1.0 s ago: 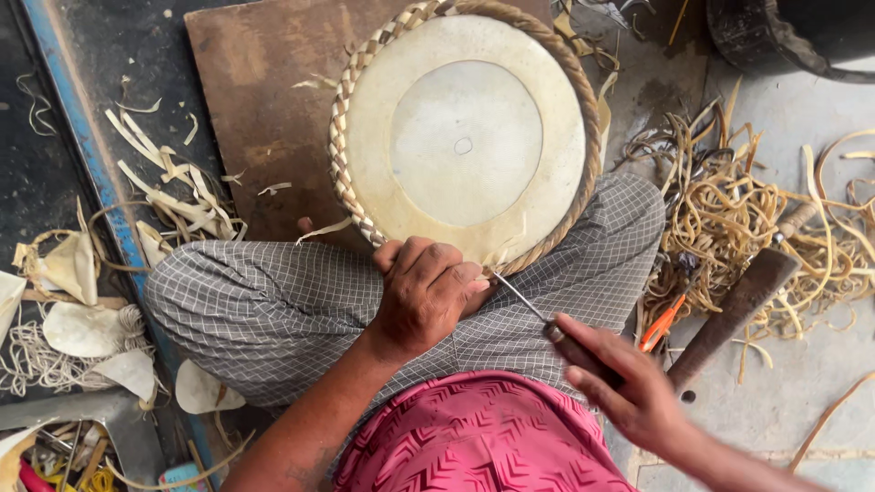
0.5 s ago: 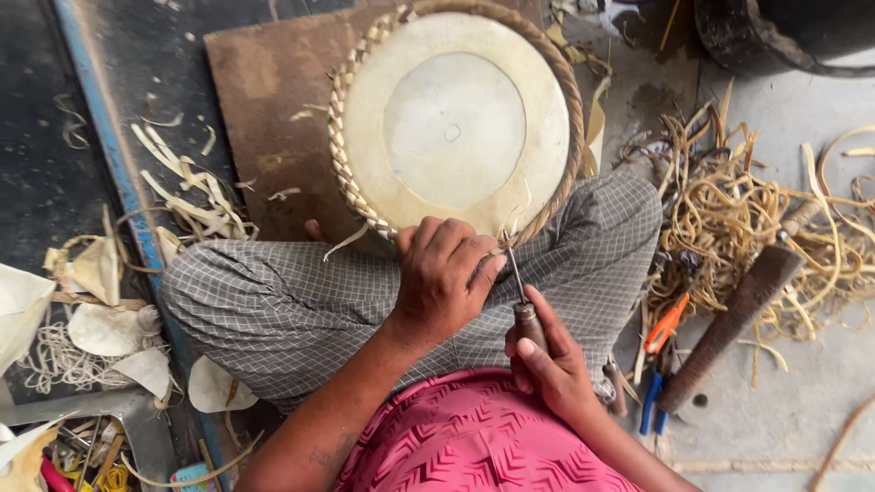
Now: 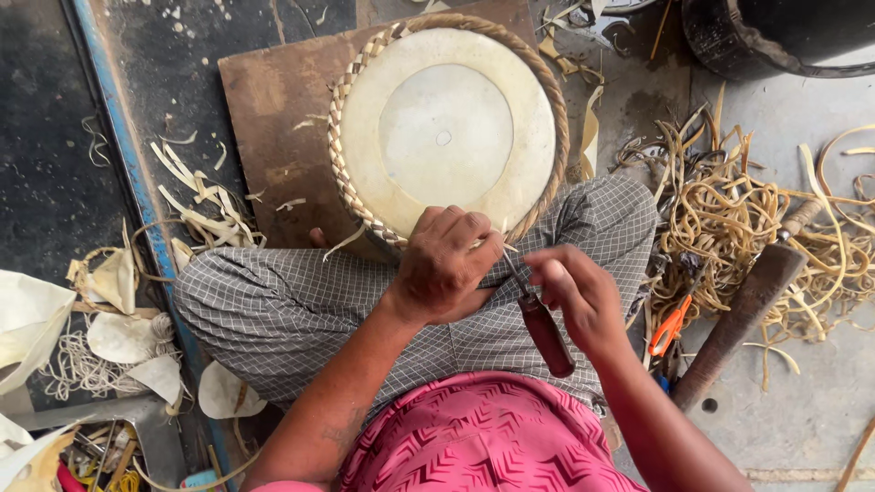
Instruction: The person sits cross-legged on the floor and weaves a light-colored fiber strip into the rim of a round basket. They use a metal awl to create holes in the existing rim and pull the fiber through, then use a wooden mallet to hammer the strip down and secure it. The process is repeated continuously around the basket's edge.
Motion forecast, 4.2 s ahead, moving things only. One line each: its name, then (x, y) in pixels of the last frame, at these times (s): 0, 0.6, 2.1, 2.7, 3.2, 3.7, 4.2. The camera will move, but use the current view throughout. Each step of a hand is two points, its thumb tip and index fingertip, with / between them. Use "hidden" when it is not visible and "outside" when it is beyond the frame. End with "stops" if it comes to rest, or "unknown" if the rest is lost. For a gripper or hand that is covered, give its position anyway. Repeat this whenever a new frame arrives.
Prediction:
metal awl with dark wooden handle: (536, 314) (542, 327) (566, 331) hidden hidden hidden (663, 181)
light-colored fiber strip: (503, 230) (512, 214) (502, 226) (498, 247) (498, 251) (476, 256) (469, 247)
left hand: (496, 270)/(497, 244) (510, 258)/(501, 248) (498, 233)/(492, 208) (489, 266)/(483, 237) (479, 250)/(479, 242) (468, 263)/(458, 242) (476, 259)/(456, 241)
right hand: (546, 272)/(531, 264) (524, 260)/(530, 255) (556, 329)/(535, 328) (500, 306)/(484, 291) (522, 255)/(523, 281) (518, 299)/(505, 273) (708, 182)/(706, 111)

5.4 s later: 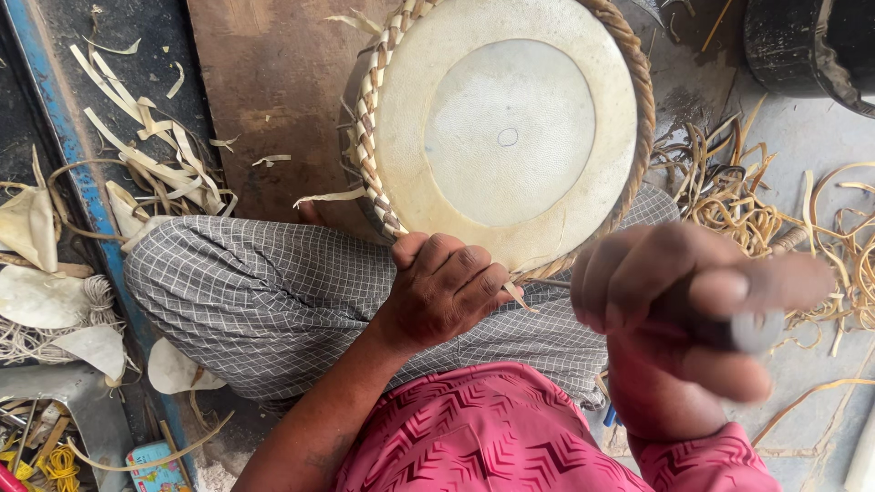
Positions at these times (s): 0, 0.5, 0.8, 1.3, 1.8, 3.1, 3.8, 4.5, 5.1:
metal awl with dark wooden handle: (697, 312) (656, 295) (636, 306) (618, 334) (544, 339) (537, 370) (522, 333) (521, 333) (611, 369)
light-colored fiber strip: (515, 292) (515, 292) (515, 292) (515, 292) (515, 292) (522, 275) (516, 279) stops
left hand: (518, 296)/(503, 276) (516, 287)/(504, 267) (517, 286)/(502, 269) (517, 283)/(501, 273) (516, 284)/(507, 266) (549, 286)/(535, 274) (504, 251)/(493, 253) (520, 258)/(507, 252) (518, 261)/(519, 242)
right hand: (747, 398)/(711, 303) (695, 323)/(686, 289) (652, 344)/(624, 292) (621, 371)/(606, 310) (545, 374)/(550, 313) (557, 306)/(561, 286) (515, 359)/(504, 317) (511, 356)/(500, 314) (594, 393)/(584, 349)

